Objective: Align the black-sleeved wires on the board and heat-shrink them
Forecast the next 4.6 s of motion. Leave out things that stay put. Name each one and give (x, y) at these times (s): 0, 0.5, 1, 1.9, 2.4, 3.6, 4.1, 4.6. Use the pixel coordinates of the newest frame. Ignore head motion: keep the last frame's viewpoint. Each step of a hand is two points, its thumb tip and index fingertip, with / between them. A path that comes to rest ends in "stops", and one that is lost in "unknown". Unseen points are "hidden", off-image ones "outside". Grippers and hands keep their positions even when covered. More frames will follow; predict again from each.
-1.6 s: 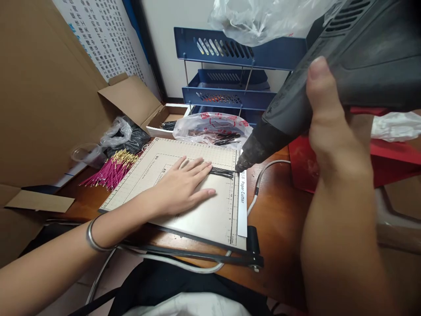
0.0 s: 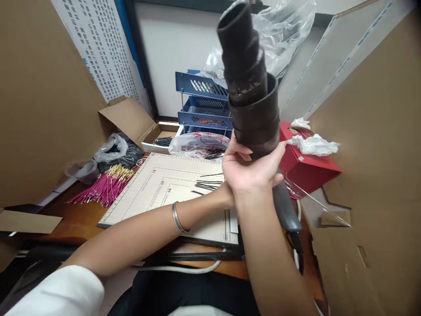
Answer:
dark gray heat gun: (258, 132) (289, 149) (284, 159) (281, 163) stops
right hand: (288, 134)/(261, 131) (292, 163)/(275, 142) (288, 172)/(272, 157) (237, 151)/(224, 159) (226, 171)/(228, 171) (225, 181)/(233, 168) stops

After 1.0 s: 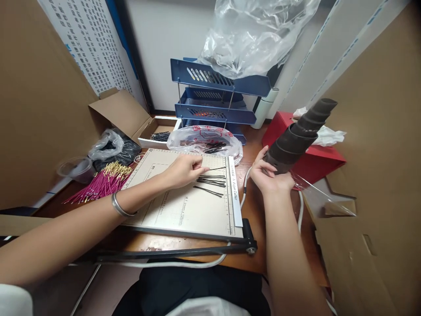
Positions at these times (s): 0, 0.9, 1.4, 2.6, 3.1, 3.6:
left hand: (207, 168)/(193, 171) (213, 186)/(211, 178) (214, 183)/(213, 179) (214, 175)/(213, 177) stops
right hand: (291, 164)/(275, 148) (241, 143)/(226, 153) (228, 165)/(230, 165) (227, 175)/(235, 162) stops

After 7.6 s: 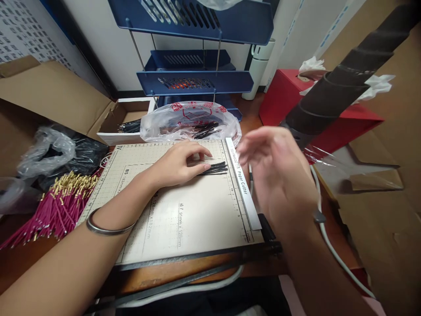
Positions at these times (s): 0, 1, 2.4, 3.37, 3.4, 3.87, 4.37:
bunch of black-sleeved wires: (210, 168) (209, 166) (211, 168) (130, 126) stops
left hand: (209, 166)/(210, 161) (210, 168)/(211, 160) (199, 171)/(199, 173) (122, 128)/(124, 126) (124, 129)/(126, 127) (162, 118)/(158, 125) (201, 131)/(205, 129)
right hand: (259, 130)/(245, 136) (227, 166)/(225, 139) (229, 163)/(228, 141) (227, 162)/(230, 143) (227, 162)/(230, 143) (228, 160)/(231, 140) (233, 142)/(233, 134)

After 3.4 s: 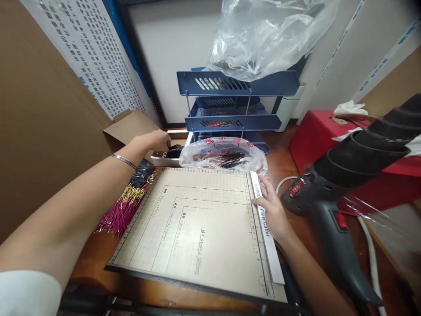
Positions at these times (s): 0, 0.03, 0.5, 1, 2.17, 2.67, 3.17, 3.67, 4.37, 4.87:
bunch of black-sleeved wires: hidden hidden hidden (233, 158) (229, 154) (233, 188) stops
left hand: (167, 153)/(169, 150) (168, 153)/(170, 151) (198, 150)/(194, 154) (229, 160)/(232, 157) (226, 153)/(224, 159) (227, 188)/(230, 188) (233, 195)/(232, 191) (238, 200)/(230, 197) (234, 190)/(234, 193) (233, 185)/(234, 188)
right hand: (250, 196)/(256, 176) (250, 196)/(256, 175) (252, 194)/(256, 174) (258, 177)/(259, 167) (258, 177)/(259, 170) (250, 188)/(256, 169) (250, 192)/(254, 168) (246, 194)/(253, 166) (243, 189)/(254, 166) (245, 189)/(254, 165)

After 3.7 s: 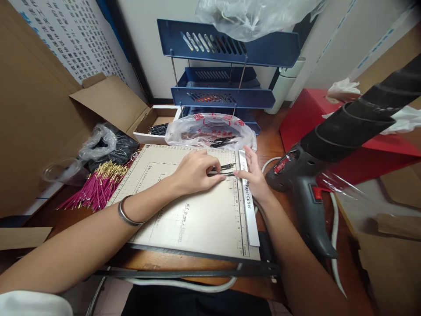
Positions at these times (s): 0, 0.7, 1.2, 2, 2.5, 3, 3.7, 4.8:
left hand: (224, 178)/(216, 174) (221, 168)/(220, 171) (220, 164)/(221, 166) (209, 168)/(211, 171) (212, 162)/(209, 166) (219, 165)/(216, 168) (223, 166)/(225, 169) (216, 145)/(218, 144)
right hand: (232, 171)/(241, 145) (229, 166)/(243, 145) (231, 167)/(242, 145) (234, 167)/(242, 146) (234, 166)/(239, 147) (227, 165)/(229, 165) (228, 165)/(227, 166) (253, 148)/(242, 148)

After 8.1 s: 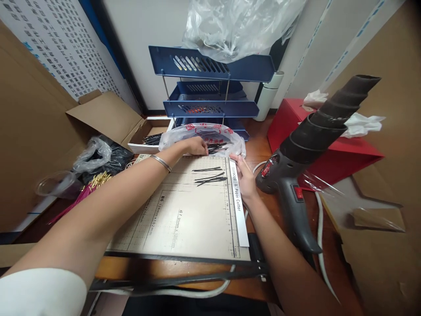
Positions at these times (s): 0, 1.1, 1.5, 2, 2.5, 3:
left hand: (207, 156)/(206, 157) (216, 178)/(215, 175) (214, 179)/(211, 178) (214, 179)/(212, 181) (217, 180)/(215, 179) (218, 171)/(216, 174)

